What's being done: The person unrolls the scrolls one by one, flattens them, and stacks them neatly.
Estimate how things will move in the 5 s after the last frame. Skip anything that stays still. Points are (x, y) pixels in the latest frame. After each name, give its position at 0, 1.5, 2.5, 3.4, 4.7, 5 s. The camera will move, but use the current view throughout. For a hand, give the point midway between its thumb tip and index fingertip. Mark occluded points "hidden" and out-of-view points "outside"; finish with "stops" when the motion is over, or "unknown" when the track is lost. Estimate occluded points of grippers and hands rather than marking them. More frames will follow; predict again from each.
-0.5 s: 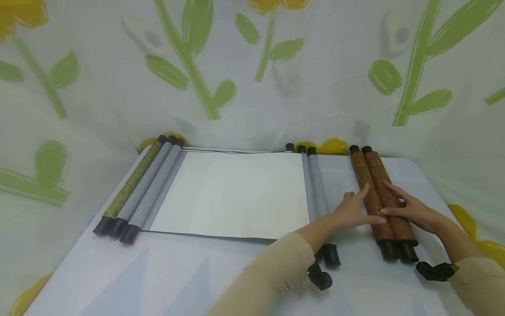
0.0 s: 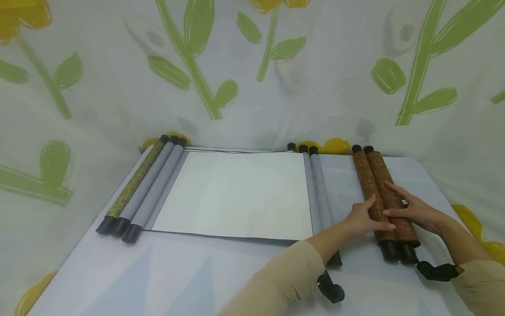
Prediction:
brown patterned scroll with black end caps: (383, 200) (367, 201) (335, 188) (310, 188) (284, 188) (283, 189)
left hand: (384, 209) (379, 207) (349, 197) (322, 193) (291, 187) (287, 188)
right hand: (386, 196) (368, 196) (338, 184) (306, 181) (280, 175) (284, 174)

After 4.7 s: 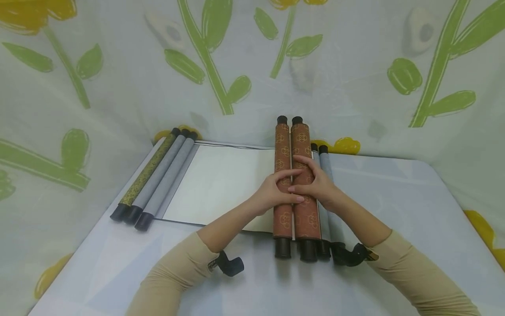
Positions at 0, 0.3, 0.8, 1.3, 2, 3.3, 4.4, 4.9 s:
left hand: (302, 184) (297, 185) (289, 179) (285, 178) (279, 179) (274, 174) (261, 171) (261, 172)
right hand: (291, 172) (294, 171) (294, 170) (297, 171) (303, 174) (311, 171) (324, 170) (322, 171)

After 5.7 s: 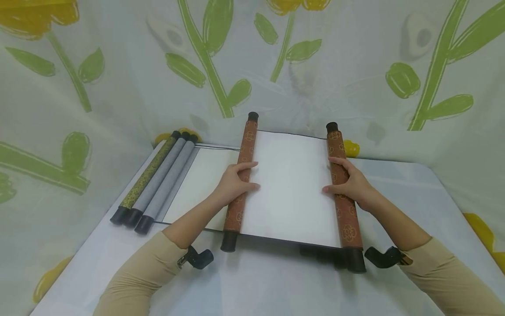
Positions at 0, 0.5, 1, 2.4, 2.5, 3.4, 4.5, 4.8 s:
left hand: (256, 175) (246, 172) (248, 174) (232, 172) (232, 172) (225, 168) (217, 169) (222, 170)
right hand: (326, 172) (334, 172) (331, 173) (342, 172) (341, 173) (347, 174) (354, 177) (350, 179)

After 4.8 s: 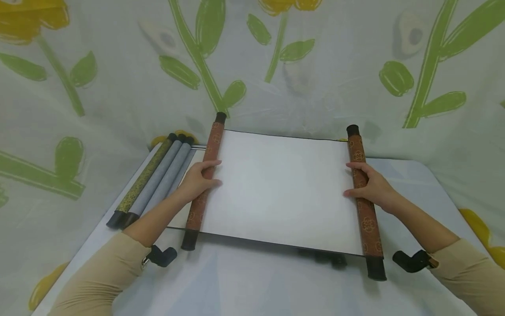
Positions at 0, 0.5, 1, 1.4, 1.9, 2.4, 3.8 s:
brown patterned scroll with black end caps: (283, 189) (282, 187) (279, 188) (278, 188) (277, 190) (274, 189) (259, 193)
left hand: (218, 172) (211, 169) (209, 170) (204, 169) (201, 170) (194, 167) (181, 172)
right hand: (345, 178) (350, 176) (347, 178) (349, 176) (350, 177) (355, 177) (334, 181)

